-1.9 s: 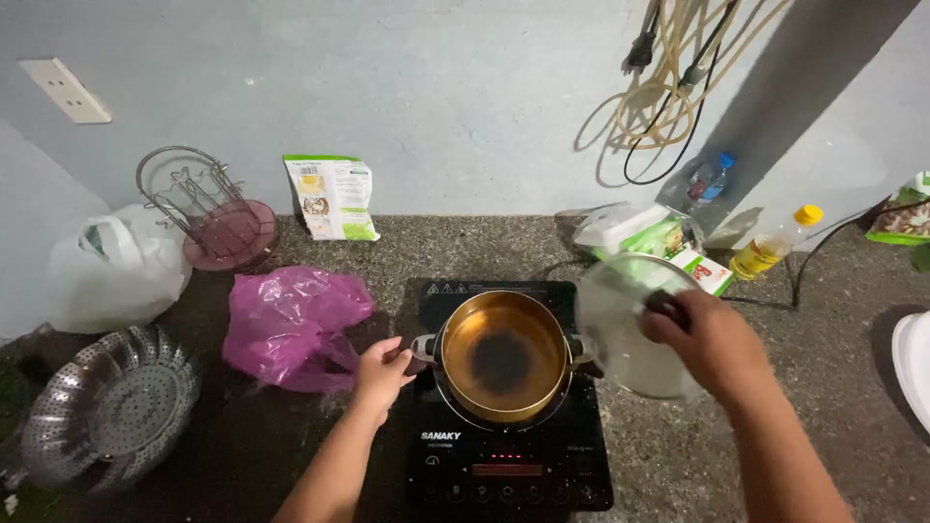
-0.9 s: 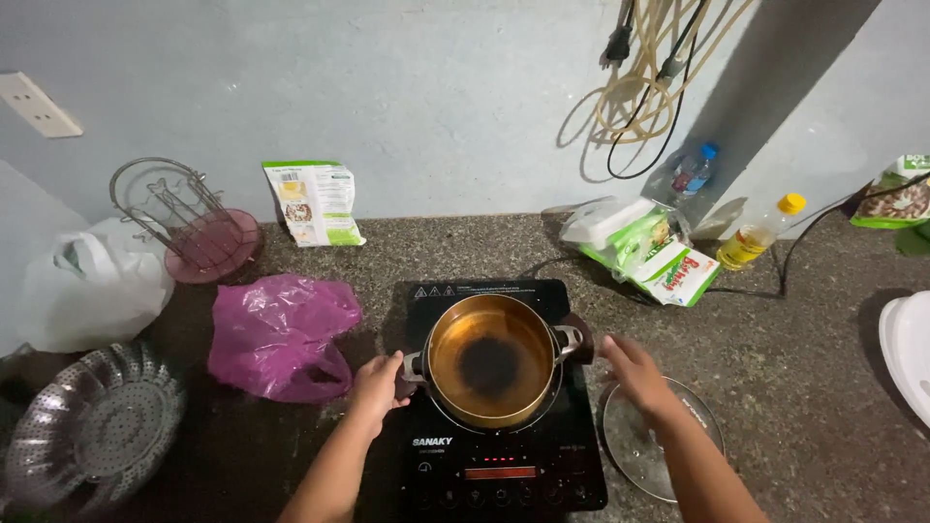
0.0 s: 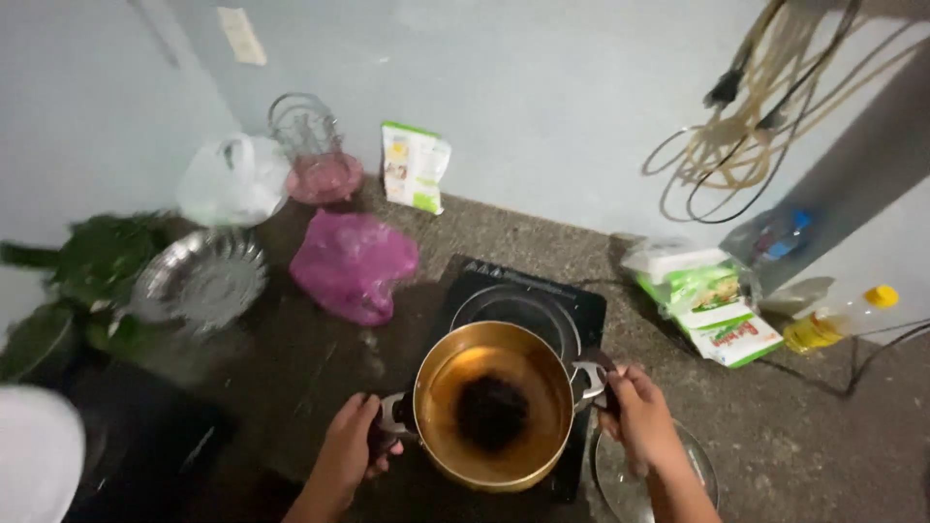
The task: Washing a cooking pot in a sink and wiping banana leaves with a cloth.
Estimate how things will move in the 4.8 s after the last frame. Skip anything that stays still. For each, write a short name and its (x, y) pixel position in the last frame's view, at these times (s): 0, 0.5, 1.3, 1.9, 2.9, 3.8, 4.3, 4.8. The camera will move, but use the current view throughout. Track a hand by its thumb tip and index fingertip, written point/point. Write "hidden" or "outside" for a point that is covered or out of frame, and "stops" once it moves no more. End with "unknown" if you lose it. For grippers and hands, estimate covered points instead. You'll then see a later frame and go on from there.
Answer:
gold cooking pot with two handles: (493, 405) outside outside hidden hidden hidden hidden hidden
left hand: (374, 398)/(387, 418) outside outside unknown
right hand: (614, 372)/(612, 388) (578, 486)/(580, 505) outside outside unknown

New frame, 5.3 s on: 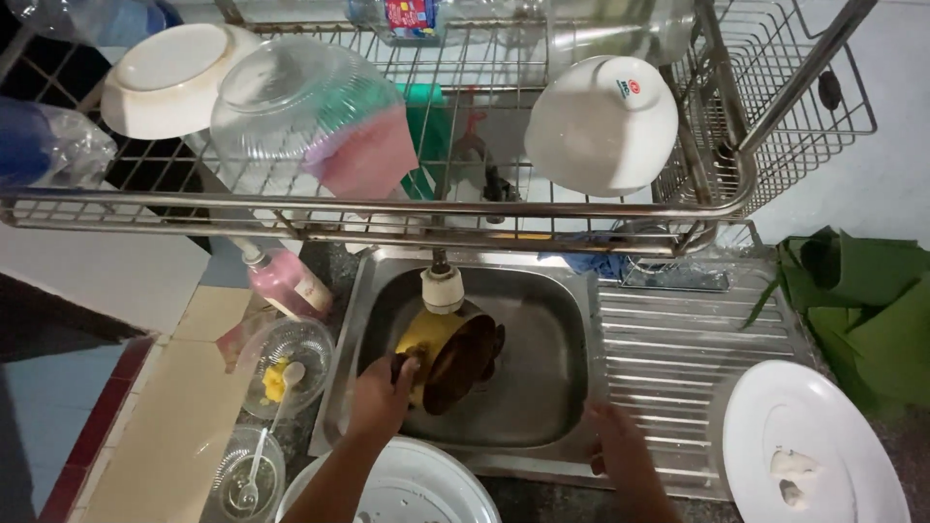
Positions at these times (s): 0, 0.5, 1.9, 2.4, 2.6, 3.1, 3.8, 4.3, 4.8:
gold cooking pot with two handles: (450, 357) (443, 351) (447, 330) (449, 323) (448, 325) (451, 335) (459, 341) (458, 337) (455, 330)
metal tap handle: (501, 189) hidden (509, 196) (513, 206) (513, 208) (511, 211) (514, 210) (507, 203) (508, 198)
left hand: (413, 361)/(404, 372) (438, 391)/(421, 386) (351, 362)/(353, 380) (351, 353)/(361, 373) (351, 354)/(366, 370) (356, 369)/(370, 382) (382, 402)/(365, 371) (364, 367)/(374, 380) (360, 361)/(377, 378)
right hand: (590, 412)/(584, 413) (589, 403)/(581, 409) (524, 237)/(509, 196) (524, 252)/(532, 256) (523, 250)/(526, 252) (514, 240)/(505, 235) (539, 211)/(534, 218) (538, 197)/(530, 198) (530, 266)/(527, 283)

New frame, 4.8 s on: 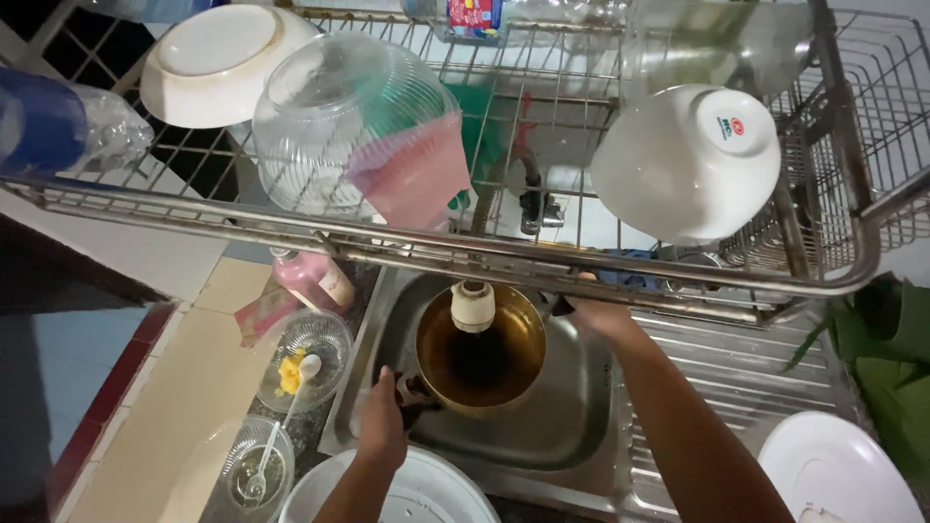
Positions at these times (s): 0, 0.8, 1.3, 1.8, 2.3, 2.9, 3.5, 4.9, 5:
gold cooking pot with two handles: (481, 346) (482, 342) (484, 344) (484, 347) (491, 355) (549, 403) outside hidden hidden
left hand: (382, 370)/(397, 387) (383, 356)/(392, 368) (382, 356)/(404, 369) (379, 359)/(408, 368) (395, 414)/(393, 374) (437, 418)/(455, 423) (483, 495)/(504, 520) outside outside
right hand: (564, 286)/(560, 303) (577, 297)/(576, 327) (579, 300)/(573, 312) (581, 300)/(572, 310) (591, 308)/(581, 319) (659, 349)/(647, 361) (790, 517)/(764, 520) unknown

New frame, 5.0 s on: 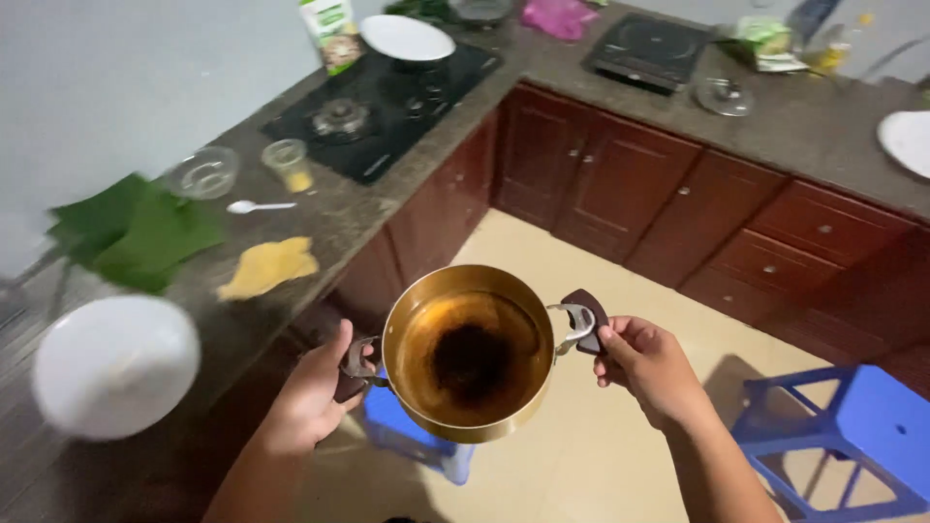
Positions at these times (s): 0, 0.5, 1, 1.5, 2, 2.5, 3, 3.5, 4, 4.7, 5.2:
gold cooking pot with two handles: (468, 352) (626, 240) (674, 149) (700, 87) (681, 44) (664, 23) stops
glass pot lid with dark knob: (724, 96) (724, 96) (724, 96) (724, 96) (724, 96) (724, 96) (724, 96) (724, 96) (724, 96) (721, 92) (760, 50)
left hand: (342, 320)/(367, 351) (528, 200)/(541, 222) (599, 108)/(604, 131) (632, 65)/(620, 73) (625, 19)/(628, 29) outside/(609, 8) (618, 8)/(612, 14) (618, 10)/(612, 16) (610, 9)/(606, 13) (583, 31)/(582, 35) (588, 21)/(587, 26)
right hand: (601, 330)/(598, 342) (739, 256)/(734, 266) (768, 165)/(758, 172) (776, 98)/(771, 105) (743, 62)/(742, 67) (718, 40)/(715, 47) (714, 33)/(710, 40) (709, 30)/(707, 36) (716, 22)/(709, 37) (718, 76)/(737, 81) (758, 38)/(763, 45)

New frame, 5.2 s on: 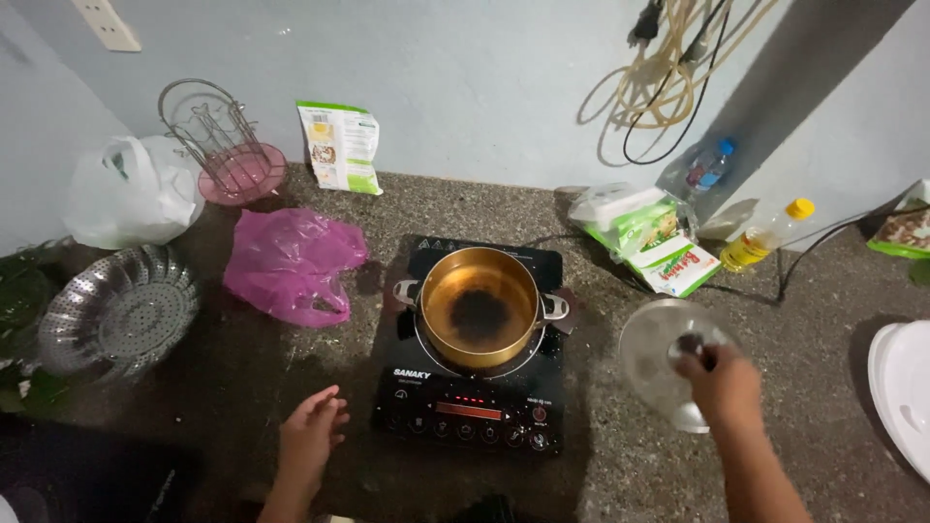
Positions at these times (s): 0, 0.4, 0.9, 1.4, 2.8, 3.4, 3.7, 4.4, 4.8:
glass pot lid with dark knob: (680, 363) (534, 286) (487, 296) stops
left hand: (332, 402)/(337, 389) (311, 389)/(320, 379) (300, 381)/(307, 372) (315, 370)/(323, 360) (292, 433)/(304, 418) (340, 406)/(348, 388) (380, 396)/(389, 381) (607, 496)/(608, 474) outside
right hand: (675, 360)/(687, 365) (530, 287)/(535, 277) (474, 289)/(483, 279) (499, 301)/(510, 273) (531, 457)/(529, 413) (620, 460)/(620, 441) (645, 474)/(646, 454) outside outside

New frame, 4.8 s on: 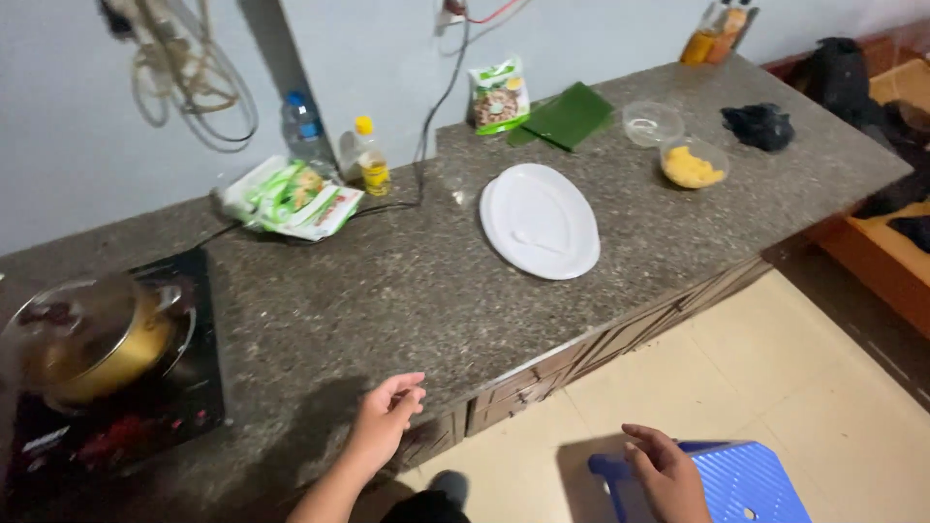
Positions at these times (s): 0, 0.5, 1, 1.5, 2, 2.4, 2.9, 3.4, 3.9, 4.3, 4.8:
white oval plate: (541, 221) (541, 221) (541, 221) (541, 221) (536, 239) (486, 268) (493, 265) (583, 231) (614, 233) (617, 226) (617, 226)
white oval plate: hidden hidden (452, 290) (452, 290) (452, 290) (452, 290) (452, 290) (452, 290) (452, 290) (465, 285) (498, 276)
small white plastic spoon: (532, 243) (532, 243) (532, 243) (532, 243) (532, 250) (492, 287) (497, 283) (576, 247) (607, 248) stops
left hand: (414, 393)/(423, 380) (479, 317)/(483, 311) (494, 254)/(495, 253) (477, 271)/(471, 275) (483, 300)/(477, 305) (473, 307)/(467, 309) (461, 316)/(455, 316) (502, 290)/(495, 294) (509, 308)/(482, 304) (496, 308)/(458, 313) (515, 305)/(482, 299)
right hand: (628, 449)/(623, 432) (666, 360)/(657, 353) (646, 284)/(641, 280) (602, 231)/(605, 230) (585, 227)/(590, 228) (534, 248)/(540, 249) (539, 237)/(540, 242) (630, 226)/(634, 225) (660, 232)/(663, 231) (664, 222)/(672, 208) (627, 253)/(629, 249)

